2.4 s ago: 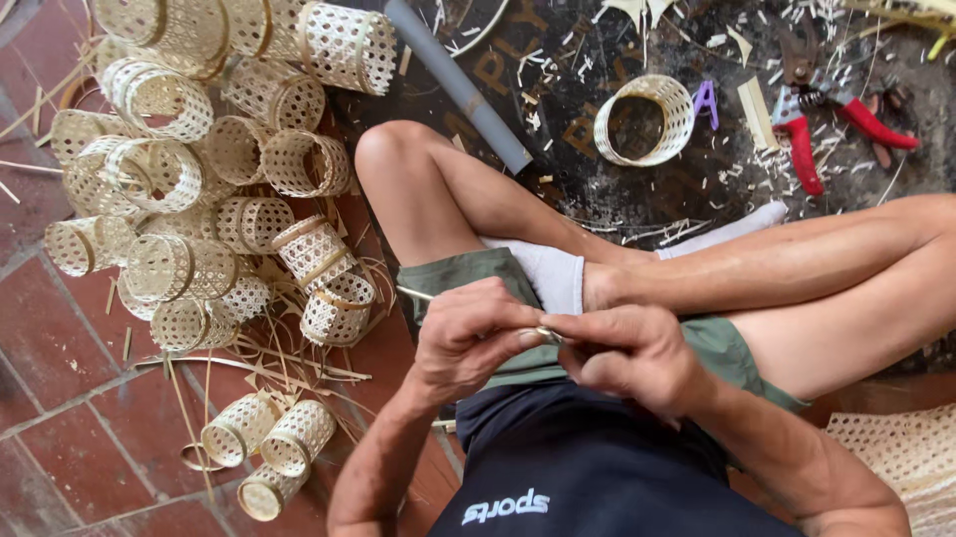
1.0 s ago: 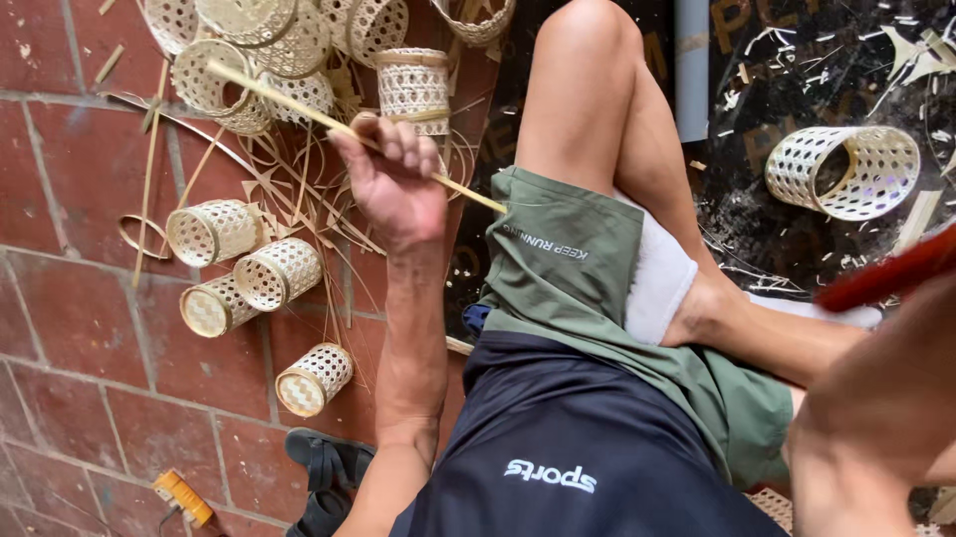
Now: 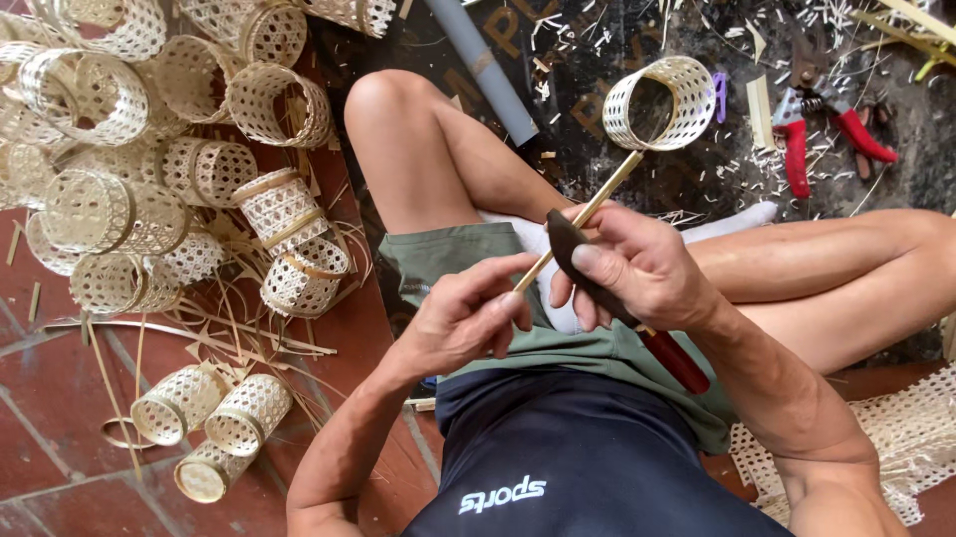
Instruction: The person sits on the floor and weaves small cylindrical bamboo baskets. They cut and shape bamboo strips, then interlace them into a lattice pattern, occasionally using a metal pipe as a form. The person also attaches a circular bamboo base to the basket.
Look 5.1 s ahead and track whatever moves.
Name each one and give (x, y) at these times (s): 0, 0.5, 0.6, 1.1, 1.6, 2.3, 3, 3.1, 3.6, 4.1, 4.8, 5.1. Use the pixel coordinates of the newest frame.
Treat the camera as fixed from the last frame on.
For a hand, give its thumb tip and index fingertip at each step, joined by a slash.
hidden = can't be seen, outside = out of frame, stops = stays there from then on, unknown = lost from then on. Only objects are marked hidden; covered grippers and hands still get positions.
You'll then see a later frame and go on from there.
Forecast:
thin bamboo strip: (568, 233) (496, 321) (490, 292) (534, 255) (676, 187) (782, 188) (741, 312) (739, 315) (667, 276) (558, 235) (588, 222) (584, 334)
red-handled knife: (627, 306) (838, 221) (824, 177) (818, 140) (814, 111) stops
gray pipe: (484, 66) (484, 66) (484, 66) (484, 66) (483, 36) (587, 135) (582, 199) (587, 205) (684, 394) (628, 203) (550, 162) (613, 308)
left hand: (519, 297)/(537, 260) (490, 327)/(512, 319) (481, 316)/(505, 308) (531, 264)/(550, 248) (565, 88)/(557, 86) (582, 164)/(558, 94) (549, 202)/(583, 225) (548, 214)/(586, 233) (603, 383)/(629, 402) (606, 238)/(586, 167) (529, 197)/(521, 154) (562, 290)/(610, 338)
right hand: (585, 253)/(555, 225) (683, 134)/(649, 127) (752, 63)/(716, 63) (810, 20)/outside (830, 136)/(792, 150) (952, 249)/(891, 247) (925, 404)/(849, 392) (936, 384)/(864, 389) (694, 112)/(673, 122) (740, 29)/(659, 72) (671, 271)/(680, 271) (660, 280)/(670, 266)

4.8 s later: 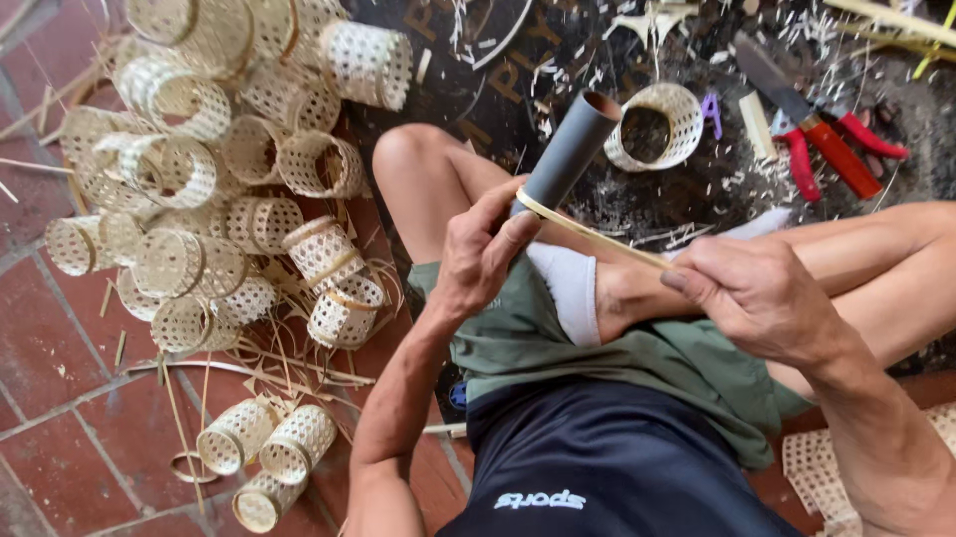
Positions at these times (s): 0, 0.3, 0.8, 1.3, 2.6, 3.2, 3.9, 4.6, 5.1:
thin bamboo strip: (590, 234) (593, 338) (619, 318) (589, 210) (525, 217) (570, 159) (591, 241) (588, 160) (614, 157)
red-handled knife: (807, 119) (807, 119) (807, 119) (807, 119) (807, 119) (807, 119) (807, 119) (933, 100) (925, 78)
gray pipe: (547, 182) (612, 308) (666, 314) (560, 214) (539, 199) (391, 159) (406, 250) stops
red-handled pruning shears: (817, 131) (817, 131) (817, 131) (817, 131) (817, 131) (817, 131) (817, 131) (817, 131) (841, 115)
left hand: (533, 216)/(525, 179) (567, 297)/(621, 342) (616, 344)/(644, 287) (583, 230)/(587, 172) (525, 234)/(534, 214) (395, 187)/(385, 180) (502, 224)/(530, 209) (584, 163)/(586, 157) (609, 171)/(614, 154)
right hand: (676, 274)/(686, 274) (662, 282)/(670, 268) (690, 204)/(685, 185) (615, 233)/(595, 254) (562, 207)/(535, 152) (604, 171)/(608, 158) (642, 211)/(626, 199) (945, 139)/outside (810, 160)/(833, 96)

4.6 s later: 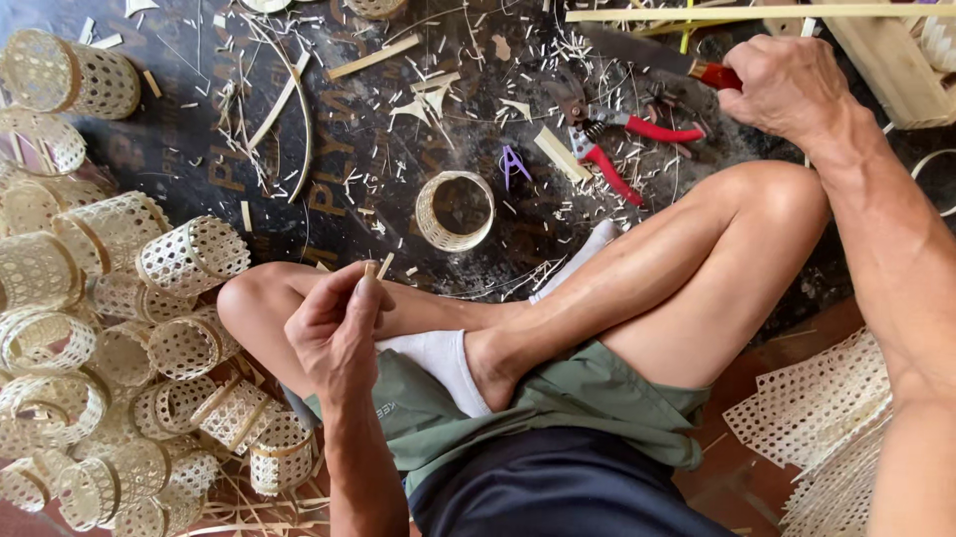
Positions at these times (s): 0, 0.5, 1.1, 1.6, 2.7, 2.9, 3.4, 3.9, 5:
thin bamboo strip: (373, 272) (390, 265) (310, 343) (344, 339) (356, 322) (354, 321) (349, 312) (335, 336) (332, 361)
red-handled knife: (690, 66) (612, 84) stops
red-handled pruning shears: (600, 134) (595, 129) (359, 398) (753, 154) (735, 233) (735, 233) (735, 233) (735, 233) hidden
small dark cutting pliers: (666, 113) (666, 113) (666, 113) (666, 113) (666, 113) (652, 124) (616, 153) (468, 311) (463, 348)
left hand: (368, 278)/(373, 268) (388, 281)/(391, 260) (377, 335)/(381, 320) (361, 366)/(368, 348) (404, 338)/(411, 316) (405, 333)/(412, 313) (414, 309)/(421, 287) (415, 322)/(417, 303) (405, 371)/(402, 363)
right hand: (730, 85)/(747, 78) (621, 149)/(612, 88) (485, 364)/(443, 306) (797, 127)/(810, 85) (681, 110)/(701, 79) (645, 133)/(652, 127) (625, 184)/(603, 159) (495, 328)/(469, 278) (477, 378)/(459, 363)

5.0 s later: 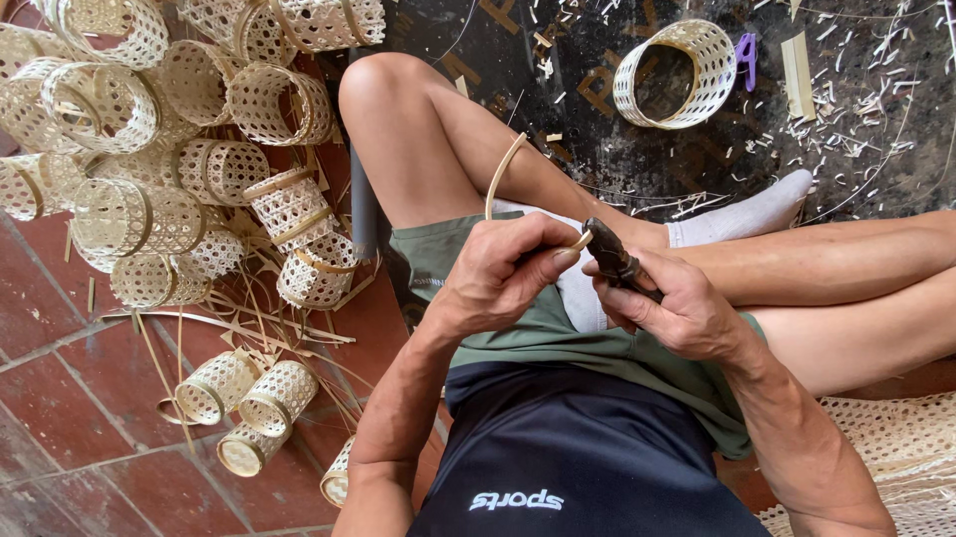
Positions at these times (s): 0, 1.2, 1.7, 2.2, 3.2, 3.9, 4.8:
thin bamboo strip: (490, 206) (502, 211) (539, 253) (529, 170) (504, 197) (475, 189) (719, 165)
small dark cutting pliers: (615, 258) (614, 280) (697, 278) (687, 232) (615, 267) (639, 247) (862, 135)
left hand: (574, 254)/(575, 242) (585, 277)/(570, 269) (421, 161)/(433, 129) (527, 192)/(538, 162) (575, 261)/(574, 254) (562, 241)/(560, 231) (545, 178)/(564, 173)
right hand: (608, 298)/(588, 273) (607, 308)/(598, 266) (656, 269)/(678, 237) (674, 256)/(692, 196) (609, 307)/(586, 276) (648, 271)/(655, 228) (878, 211)/(861, 166)

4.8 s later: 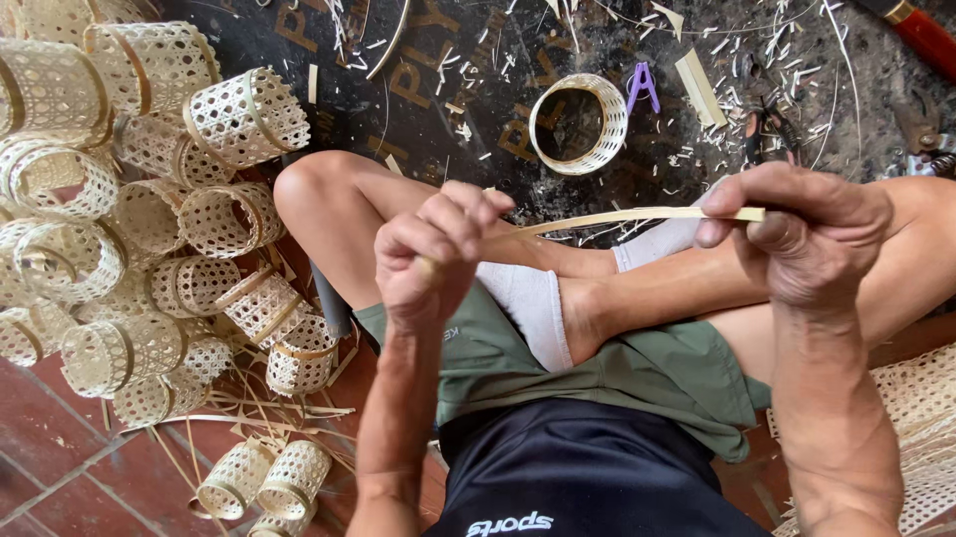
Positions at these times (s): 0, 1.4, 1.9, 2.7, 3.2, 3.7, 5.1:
thin bamboo strip: (597, 219) (577, 82) (575, 78) stops
left hand: (438, 268)/(455, 260) (546, 202)/(561, 175) (547, 201)/(559, 175) (548, 198)/(562, 170) (553, 192)/(563, 169) (554, 192)/(564, 169) (569, 163)/(564, 161)
right hand: (759, 227)/(737, 186) (588, 169)/(594, 159) (593, 181)/(587, 163) (589, 182)/(587, 164) (597, 182)/(595, 162) (598, 177)/(595, 160) (599, 161)/(605, 146)

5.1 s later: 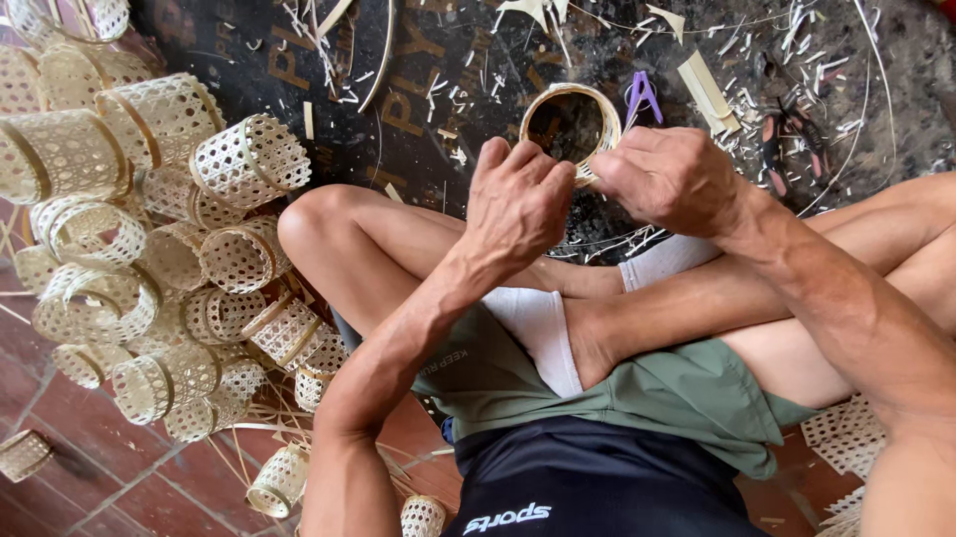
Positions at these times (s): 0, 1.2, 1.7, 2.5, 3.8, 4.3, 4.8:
thin bamboo strip: (571, 88) (490, 289) (476, 273) (443, 251) (485, 269) (482, 245) (486, 272)
woven bamboo basket cylinder: (571, 131) (492, 314) (485, 303) (472, 283) (487, 289) stops
left hand: (567, 181)/(561, 180) (487, 388)/(491, 383) (484, 362)/(473, 361) (501, 339)/(491, 326) (478, 373)/(490, 343) (468, 347)/(478, 325) (483, 327)/(472, 334)
right hand: (598, 179)/(602, 165) (549, 377)/(520, 362) (543, 354)/(507, 337) (492, 238)/(505, 244) (537, 366)/(520, 348) (538, 330)/(526, 320) (522, 328)/(522, 317)

